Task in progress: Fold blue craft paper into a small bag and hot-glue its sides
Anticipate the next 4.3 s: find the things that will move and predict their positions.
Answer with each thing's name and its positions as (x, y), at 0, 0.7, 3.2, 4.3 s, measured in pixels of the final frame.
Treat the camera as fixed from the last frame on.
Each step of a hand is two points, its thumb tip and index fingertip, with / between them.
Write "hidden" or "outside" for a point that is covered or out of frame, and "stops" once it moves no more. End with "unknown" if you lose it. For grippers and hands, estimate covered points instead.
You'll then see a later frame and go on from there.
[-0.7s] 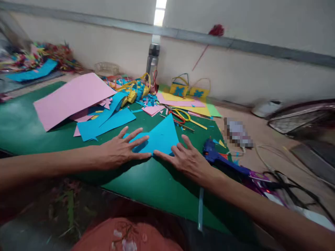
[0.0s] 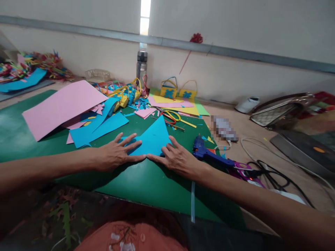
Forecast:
blue paper sheet folded diagonally: (155, 139) (155, 142) (155, 142) (149, 135)
metal craft knife: (175, 126) (175, 126) (175, 126) (168, 124)
left hand: (118, 157)/(146, 158) (96, 163)/(121, 159) unknown
right hand: (163, 156)/(146, 153) (182, 161)/(177, 158) (182, 166)/(180, 167) (174, 128)/(175, 124)

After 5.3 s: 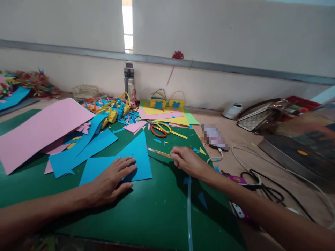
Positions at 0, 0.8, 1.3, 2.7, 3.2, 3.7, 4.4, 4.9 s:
metal craft knife: (162, 153) (158, 151) hidden (160, 172) (159, 172) (159, 172) (160, 169) (158, 169)
left hand: (130, 183)/(139, 168) (134, 185)/(137, 158) (132, 175)/(135, 155) unknown
right hand: (173, 154)/(174, 163) (172, 153)/(166, 151) unknown

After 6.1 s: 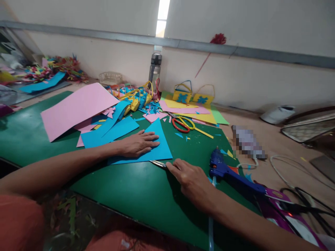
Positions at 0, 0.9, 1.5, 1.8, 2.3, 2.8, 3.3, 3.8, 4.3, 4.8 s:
blue paper sheet folded diagonally: hidden (156, 144) (156, 142) (156, 142) (156, 142) (156, 142) (156, 142) (156, 143) (159, 144) (162, 150)
metal craft knife: (162, 165) (168, 163) (165, 163) (161, 166) (156, 170) (145, 173) (140, 177) (158, 166) (177, 126) hidden
right hand: (184, 174)/(167, 168) (190, 167)/(173, 163) (187, 170)/(170, 164) (187, 175)/(167, 168) (179, 177)/(160, 170) (171, 181)/(153, 175) (161, 185)/(147, 178) (190, 176)/(169, 169) (187, 131)/(180, 128) (173, 149)/(167, 136)

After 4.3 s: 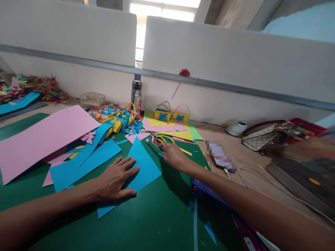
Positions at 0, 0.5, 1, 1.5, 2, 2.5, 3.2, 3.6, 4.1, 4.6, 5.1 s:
blue paper sheet folded diagonally: (140, 167) (143, 174) (140, 178) (134, 184) (144, 169) (141, 167) (141, 169) (141, 167) (141, 174) stops
blue rectangular paper offcut: hidden hidden (106, 197) (102, 154) stops
dark blue hot glue gun: (203, 190) (203, 190) (203, 190) (203, 190) (203, 190) (203, 190) (203, 190) (203, 190) (203, 190) (206, 195) (198, 176)
left hand: (135, 190)/(140, 169) (133, 191)/(143, 172) (131, 167)/(133, 170) (110, 140)/(112, 132) (143, 191)/(143, 189) (144, 196)/(141, 186) (142, 198)/(140, 191) (144, 194)/(142, 189) (143, 199)/(143, 194) stops
right hand: (166, 151)/(160, 148) (154, 171)/(148, 157) (150, 162)/(150, 161) (160, 198)/(161, 200) (156, 193)/(156, 195) (168, 189)/(166, 192) (168, 202)/(166, 200) (186, 187)/(183, 188) (218, 245)/(207, 240) (231, 221)/(226, 211) (228, 192)/(214, 184)

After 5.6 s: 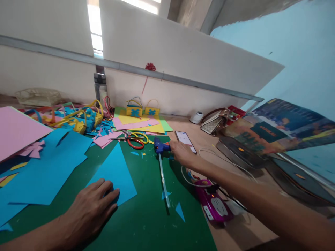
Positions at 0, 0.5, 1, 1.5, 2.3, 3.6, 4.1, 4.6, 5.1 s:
blue paper sheet folded diagonally: (114, 174) (114, 174) (111, 173) (112, 173) (108, 182) (110, 180) stops
left hand: (114, 200)/(119, 195) (115, 200)/(119, 195) (114, 200)/(117, 195) (113, 201)/(116, 196) (113, 214)/(116, 207) (114, 211)/(116, 210) (117, 211)/(117, 211) (120, 197)/(116, 204) (123, 205)/(119, 206)
right hand: (169, 153)/(170, 147) (170, 152)/(170, 147) outside/(121, 239) (178, 216)/(178, 203) (147, 177)/(149, 166) (133, 199)/(125, 183) (138, 193)/(131, 184) (144, 203)/(142, 204) (141, 190)/(140, 196)

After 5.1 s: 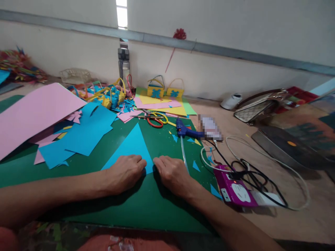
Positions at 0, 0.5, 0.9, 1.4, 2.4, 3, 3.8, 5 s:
blue paper sheet folded diagonally: (133, 149) (133, 147) (132, 146) (146, 149) (142, 158) (143, 158) (146, 154) (141, 179)
left hand: (143, 171)/(139, 171) (147, 175)/(140, 169) (144, 165)/(141, 170) (147, 160)/(141, 164) (154, 164)/(149, 163) (154, 164)/(149, 163) (152, 160)/(148, 161) (107, 148)/(112, 150)
right hand: (159, 162)/(158, 167) (157, 168)/(154, 169) (158, 159)/(155, 161) (160, 156)/(160, 161) (156, 160)/(153, 169) (156, 158)/(154, 167) (156, 160)/(155, 145) (148, 180)/(139, 171)

